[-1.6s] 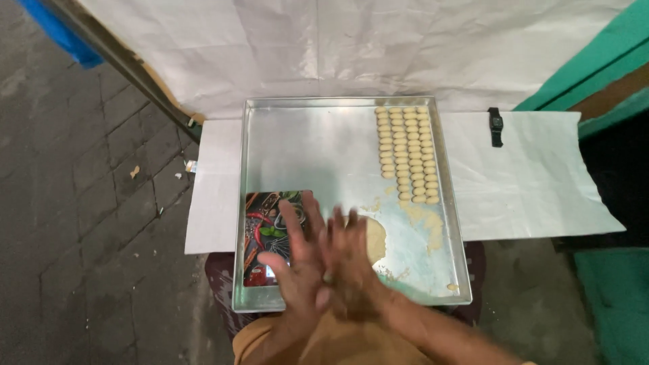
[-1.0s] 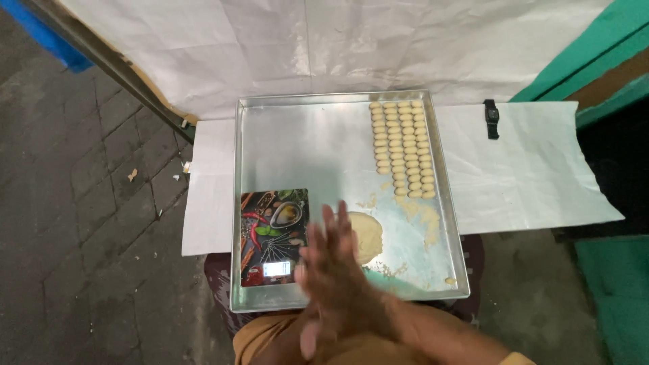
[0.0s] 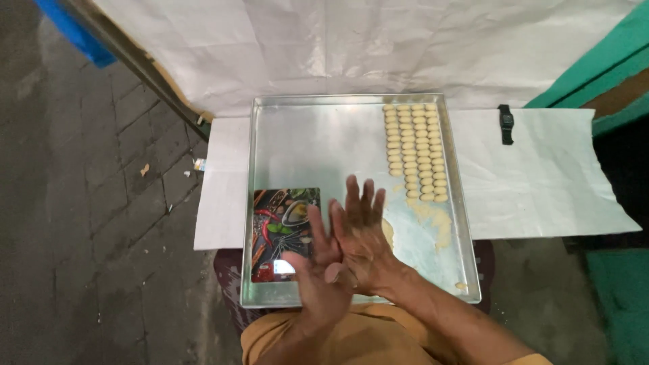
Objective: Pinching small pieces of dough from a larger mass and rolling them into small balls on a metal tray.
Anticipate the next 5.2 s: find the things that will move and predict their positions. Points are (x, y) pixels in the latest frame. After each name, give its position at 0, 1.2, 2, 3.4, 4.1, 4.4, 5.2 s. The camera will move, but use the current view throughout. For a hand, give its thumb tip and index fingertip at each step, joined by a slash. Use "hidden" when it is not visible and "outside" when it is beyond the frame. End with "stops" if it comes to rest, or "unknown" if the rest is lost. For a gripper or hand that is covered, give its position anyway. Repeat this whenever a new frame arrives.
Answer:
small oval dough piece: hidden hidden hidden hidden hidden (380, 251) (397, 266)
left hand: (286, 255)/(313, 207) (301, 244)/(322, 207) (296, 216)/(338, 191) (266, 250)/(286, 220) (323, 245)/(338, 231) (357, 253)/(372, 241) (396, 282)/(396, 250)
right hand: (316, 277)/(334, 206) (307, 236)/(317, 201) (323, 270)/(294, 218) (396, 182)/(397, 177) (379, 264)/(386, 241) (385, 256)/(385, 246) (401, 265)/(397, 260)

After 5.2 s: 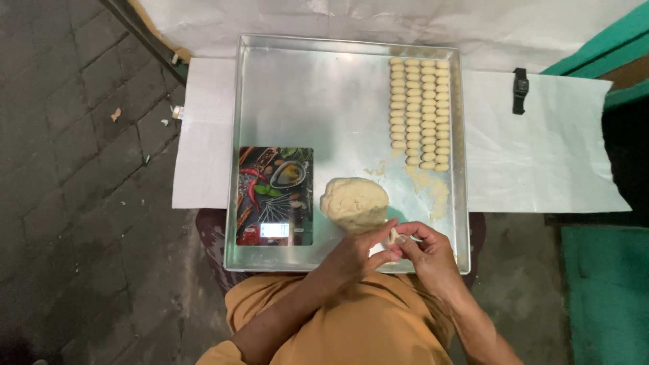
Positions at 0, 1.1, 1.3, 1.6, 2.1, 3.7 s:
small oval dough piece: (394, 238) hidden hidden hidden (327, 245) hidden
left hand: (392, 254)/(394, 222) (303, 206)/(305, 194) (311, 208)/(313, 200) (321, 228)/(322, 219) (331, 236)/(335, 230) (309, 206)/(307, 196)
right hand: (399, 238)/(394, 232) (381, 225)/(375, 220) (349, 242)/(345, 234) (342, 240)/(338, 234) (379, 236)/(383, 228) (347, 239)/(354, 227)

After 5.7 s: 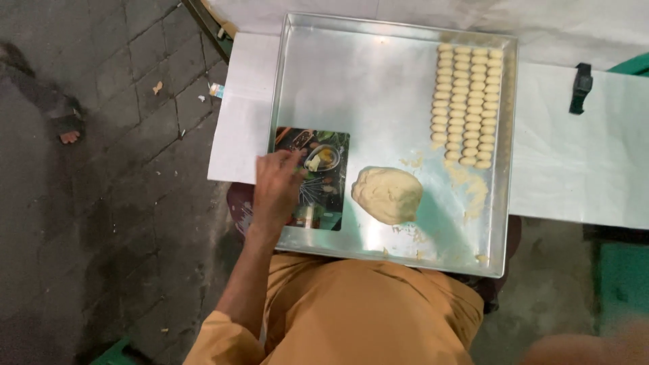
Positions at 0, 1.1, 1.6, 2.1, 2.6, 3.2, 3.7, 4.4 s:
left hand: (306, 169)/(300, 153) (336, 196)/(361, 157) (325, 206)/(366, 159) (310, 226)/(340, 163) (316, 205)/(360, 166) (304, 193)/(345, 144) (319, 207)/(353, 180) (293, 186)/(338, 147)

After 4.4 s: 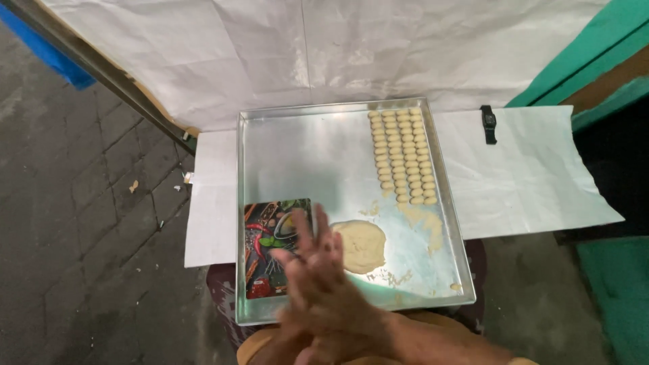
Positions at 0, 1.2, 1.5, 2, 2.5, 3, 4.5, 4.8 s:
left hand: (259, 256)/(290, 215) (281, 347)/(308, 280) (264, 253)/(277, 208) (293, 257)/(323, 207) (278, 272)/(296, 223) (265, 271)/(283, 216) (278, 277)/(296, 224) (293, 277)/(314, 231)
right hand: outside/(277, 277) (298, 240)/(304, 197) (305, 310)/(316, 240) (305, 305)/(316, 236) (319, 315)/(325, 228) (320, 308)/(338, 234) (326, 289)/(328, 222) (327, 291)/(325, 218)

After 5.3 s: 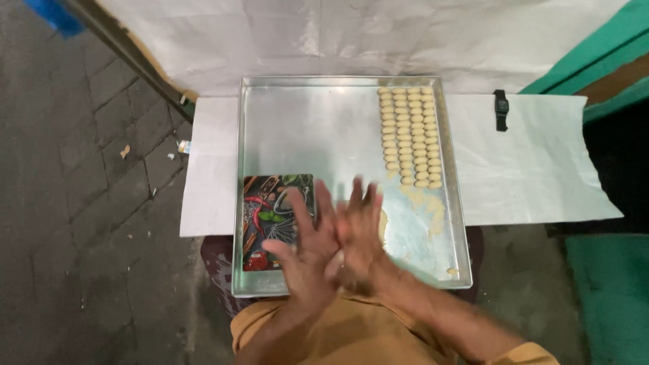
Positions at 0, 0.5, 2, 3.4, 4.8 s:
small oval dough piece: hidden hidden (337, 249) (391, 173) (395, 173)
left hand: (270, 242)/(296, 188) (274, 251)/(289, 191) (290, 213)/(332, 188) (264, 239)/(281, 211) (377, 247)/(376, 225)
right hand: (335, 245)/(338, 198) (310, 233)/(310, 207) (332, 236)/(331, 207) (395, 177)/(397, 171) (402, 232)/(402, 225)

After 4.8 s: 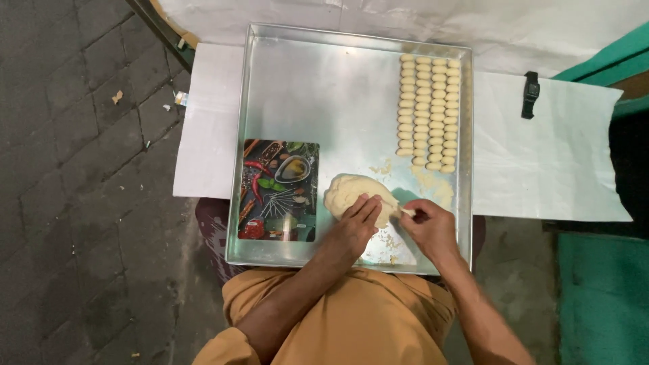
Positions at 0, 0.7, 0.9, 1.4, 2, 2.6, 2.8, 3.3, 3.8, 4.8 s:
small dough piece: (405, 211) (334, 206) (285, 183) (276, 179) (276, 179) (276, 179) (284, 179) hidden hidden hidden
left hand: (379, 229)/(381, 206) (339, 217)/(336, 203) (291, 189)/(285, 177) (235, 178)/(227, 160) (235, 181)/(229, 164) (261, 181)/(253, 165) (288, 186)/(282, 173) (327, 222)/(333, 194) (274, 212)/(319, 163) (276, 228)/(325, 170)
right hand: (406, 215)/(407, 208) (374, 219)/(374, 215) (385, 217)/(384, 215) (397, 226)/(397, 226) (394, 225)/(393, 224) (394, 225)/(392, 224) (393, 221)/(389, 219) (352, 221)/(344, 209) (346, 243)/(369, 178) (315, 291)/(350, 263)

